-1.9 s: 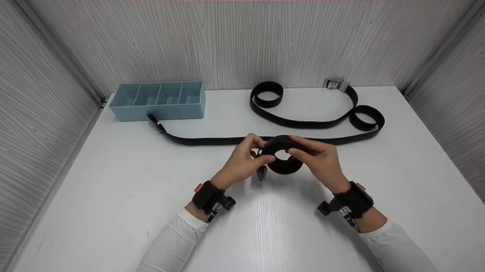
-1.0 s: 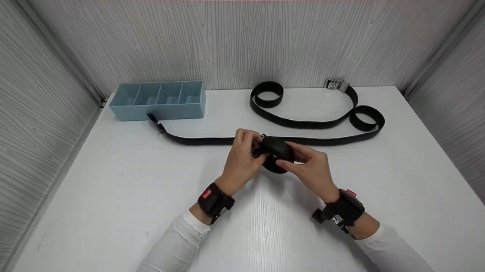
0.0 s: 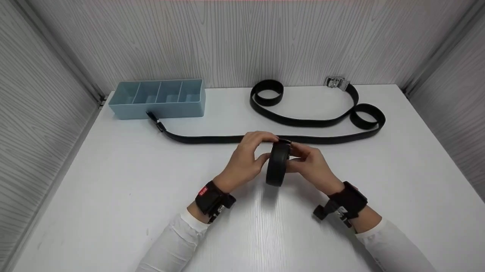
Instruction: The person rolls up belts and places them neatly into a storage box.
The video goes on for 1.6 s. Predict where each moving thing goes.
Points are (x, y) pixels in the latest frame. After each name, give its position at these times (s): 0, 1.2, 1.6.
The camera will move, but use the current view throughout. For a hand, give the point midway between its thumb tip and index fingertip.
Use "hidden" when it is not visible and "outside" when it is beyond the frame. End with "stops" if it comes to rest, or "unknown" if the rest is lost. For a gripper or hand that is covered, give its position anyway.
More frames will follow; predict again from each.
coiled black belt: (278, 162) (224, 108) (152, 77)
left hand: (270, 143) (222, 93) (146, 61)
right hand: (278, 149) (287, 136) (287, 138)

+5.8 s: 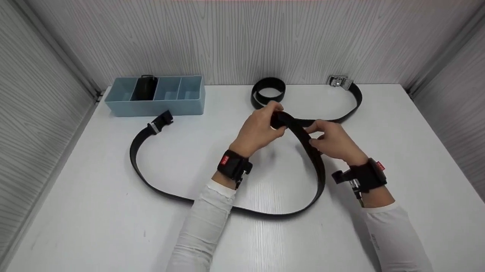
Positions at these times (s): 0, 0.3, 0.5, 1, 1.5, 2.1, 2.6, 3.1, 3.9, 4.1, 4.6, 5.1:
left hand: (281, 118) (278, 116) (281, 118) (286, 123) (289, 127) (292, 127) (286, 126) (288, 126) (288, 127) (287, 129) (282, 117) (282, 129)
right hand: (304, 134) (298, 133) (294, 132) (294, 130) (298, 128) (295, 122) (293, 127) (297, 126) (296, 127) (294, 130) (294, 123) (292, 130)

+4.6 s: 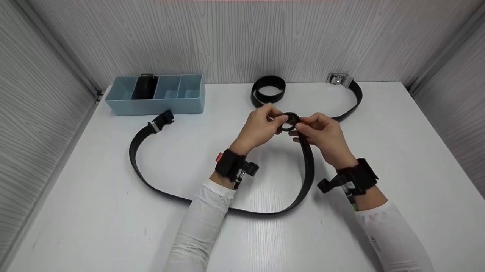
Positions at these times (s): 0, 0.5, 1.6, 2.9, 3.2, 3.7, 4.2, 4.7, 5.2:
black belt with dark buckle: (258, 215) (258, 215) (254, 208) (254, 205) (254, 201) (254, 203) (256, 193) (259, 198) (259, 189)
left hand: (283, 115) (282, 127) (281, 117) (281, 122) (280, 113) (283, 126) (281, 113) (283, 124) (281, 112)

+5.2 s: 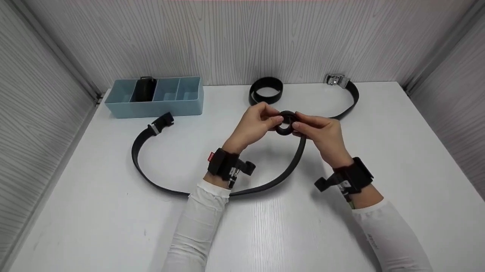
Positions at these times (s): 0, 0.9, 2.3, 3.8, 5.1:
left hand: (278, 113) (278, 112) (280, 132) (276, 115) (281, 129)
right hand: (292, 115) (293, 115) (289, 131) (295, 116) (291, 127)

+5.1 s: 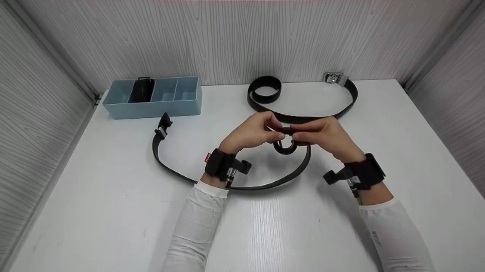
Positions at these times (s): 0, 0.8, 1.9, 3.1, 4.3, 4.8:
black belt with dark buckle: (265, 187) (265, 186) (266, 182) (267, 174) (273, 182) (273, 173)
left hand: (279, 128) (279, 126) (277, 126) (275, 115) (278, 128) (275, 115)
right hand: (289, 126) (290, 125) (288, 124) (291, 114) (290, 124) (293, 114)

